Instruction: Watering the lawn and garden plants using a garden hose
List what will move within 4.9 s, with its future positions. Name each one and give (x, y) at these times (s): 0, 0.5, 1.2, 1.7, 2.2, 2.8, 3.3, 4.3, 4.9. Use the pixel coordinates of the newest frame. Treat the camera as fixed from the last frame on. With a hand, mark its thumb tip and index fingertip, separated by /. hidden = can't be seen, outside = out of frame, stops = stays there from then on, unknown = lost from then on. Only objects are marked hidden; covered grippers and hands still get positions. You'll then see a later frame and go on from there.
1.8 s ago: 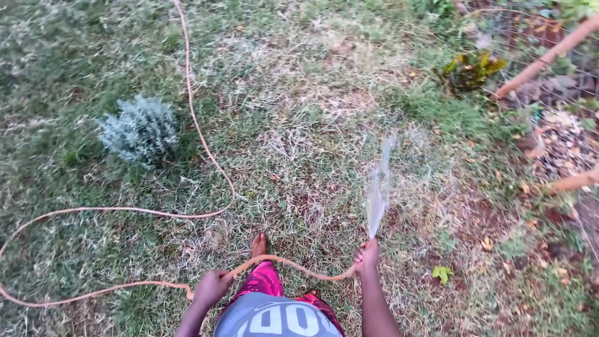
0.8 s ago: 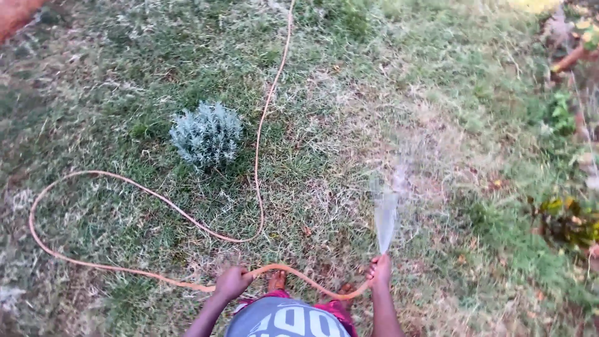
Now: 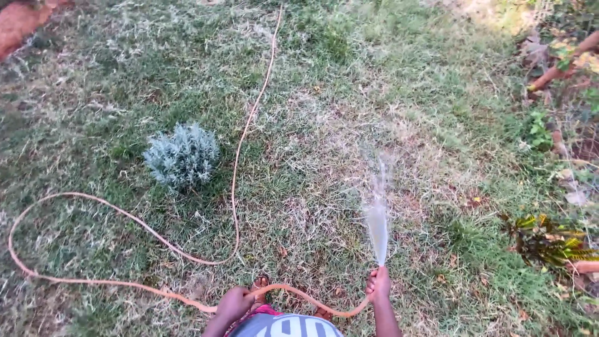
orange garden hose: (287, 287) (267, 274) (262, 280) (270, 277) (280, 276) (278, 277) (282, 278) (288, 277) (289, 278)
left hand: (252, 299)/(252, 308) (232, 284)/(230, 293) (231, 291)/(232, 298) (233, 290)/(233, 298) (240, 286)/(239, 295) (238, 287)/(235, 297) (239, 287)/(236, 295) stops
right hand: (379, 268)/(373, 272) (354, 264)/(350, 265) (348, 261)/(345, 263) (370, 270)/(365, 270) (387, 290)/(380, 291) (383, 282)/(376, 283) (387, 289)/(382, 289) (401, 301)/(394, 301) (401, 301)/(394, 301)

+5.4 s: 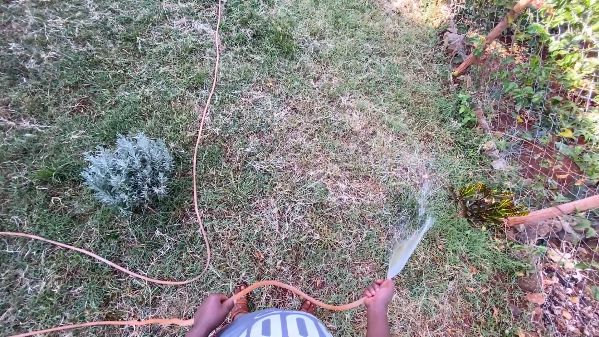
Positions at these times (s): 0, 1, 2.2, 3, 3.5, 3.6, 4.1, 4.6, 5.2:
orange garden hose: (279, 284) (275, 291) (263, 296) (263, 296) (265, 292) (264, 292) (261, 287) stops
right hand: (386, 281)/(381, 282) (368, 273)/(364, 276) (332, 258)/(325, 269) (321, 253)/(315, 263) (323, 246)/(317, 257) (321, 245)/(317, 255) (314, 234)/(309, 246) stops

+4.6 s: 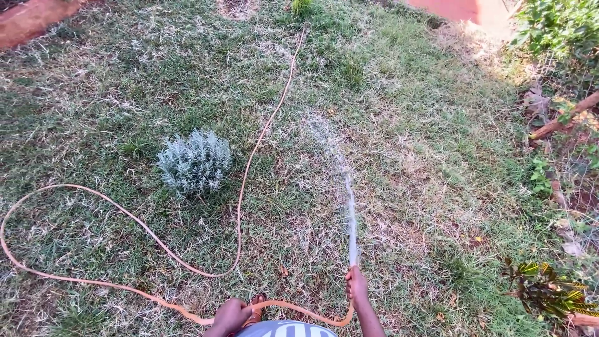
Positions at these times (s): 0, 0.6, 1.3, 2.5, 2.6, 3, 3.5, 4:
orange garden hose: (285, 304) (287, 302) (286, 305) (266, 273) (266, 267) (309, 250) (388, 201) (410, 181)
left hand: (253, 310)/(249, 321) (253, 311)/(249, 322) (254, 312)/(251, 323) (225, 283)/(220, 291) (224, 277)/(222, 283) (272, 250)/(267, 256) (353, 202)/(352, 210) (401, 171)/(399, 178)
right hand: (352, 267)/(346, 277) (356, 265)/(347, 276) (354, 271)/(347, 281) (330, 234)/(322, 242) (337, 236)/(330, 243) (398, 244)/(390, 248) (465, 203)/(456, 206) (482, 196)/(472, 198)

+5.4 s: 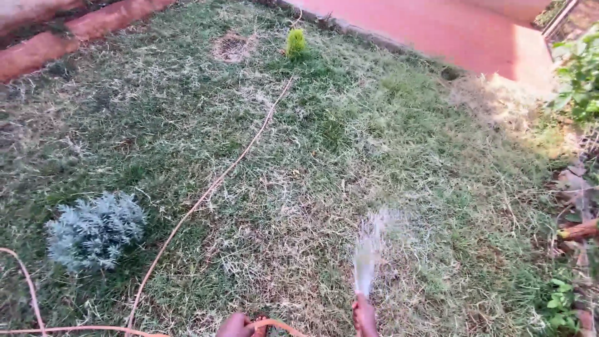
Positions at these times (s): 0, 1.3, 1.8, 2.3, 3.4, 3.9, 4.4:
right hand: (357, 295)/(352, 308) (358, 308)/(349, 316) (370, 320)/(360, 327) outside outside (366, 325)/(357, 332) (344, 308)/(337, 321)

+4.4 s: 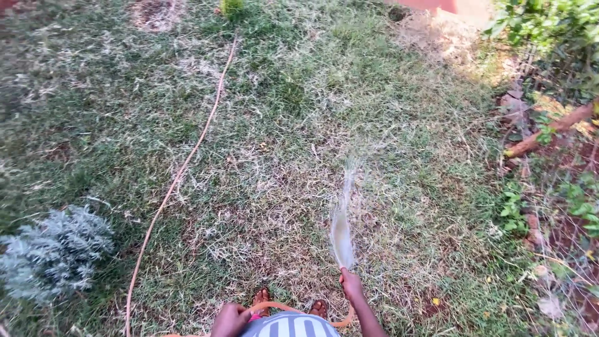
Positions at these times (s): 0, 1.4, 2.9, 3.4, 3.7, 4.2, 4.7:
orange garden hose: (279, 305) (270, 295) (274, 298) (273, 300) (271, 300) (267, 306) (266, 305)
right hand: (341, 269)/(338, 282) (313, 254)/(315, 267) (309, 260)/(311, 274) (310, 263)/(312, 276) (317, 261)/(317, 275) (324, 268)/(322, 280) (329, 266)/(326, 278)

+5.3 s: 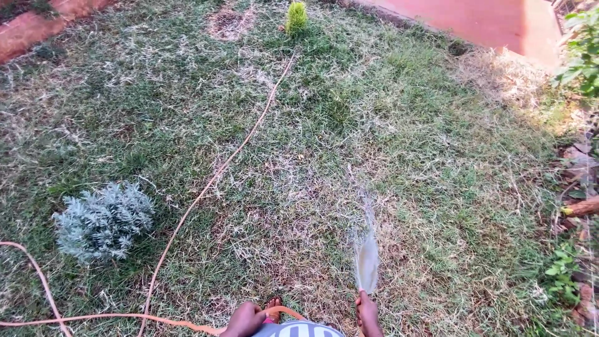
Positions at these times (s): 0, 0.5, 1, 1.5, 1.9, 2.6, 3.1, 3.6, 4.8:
orange garden hose: (286, 310) (293, 310) (300, 310) (305, 307) (306, 308) (307, 308) (312, 314) stops
right hand: (361, 293)/(355, 303) (372, 298)/(366, 308) (389, 308)/(381, 314) (383, 299)/(375, 305) (395, 306)/(387, 311) (400, 315)/(392, 319) (413, 327)/(404, 330) (400, 329)/(390, 335) (395, 314)/(385, 320)

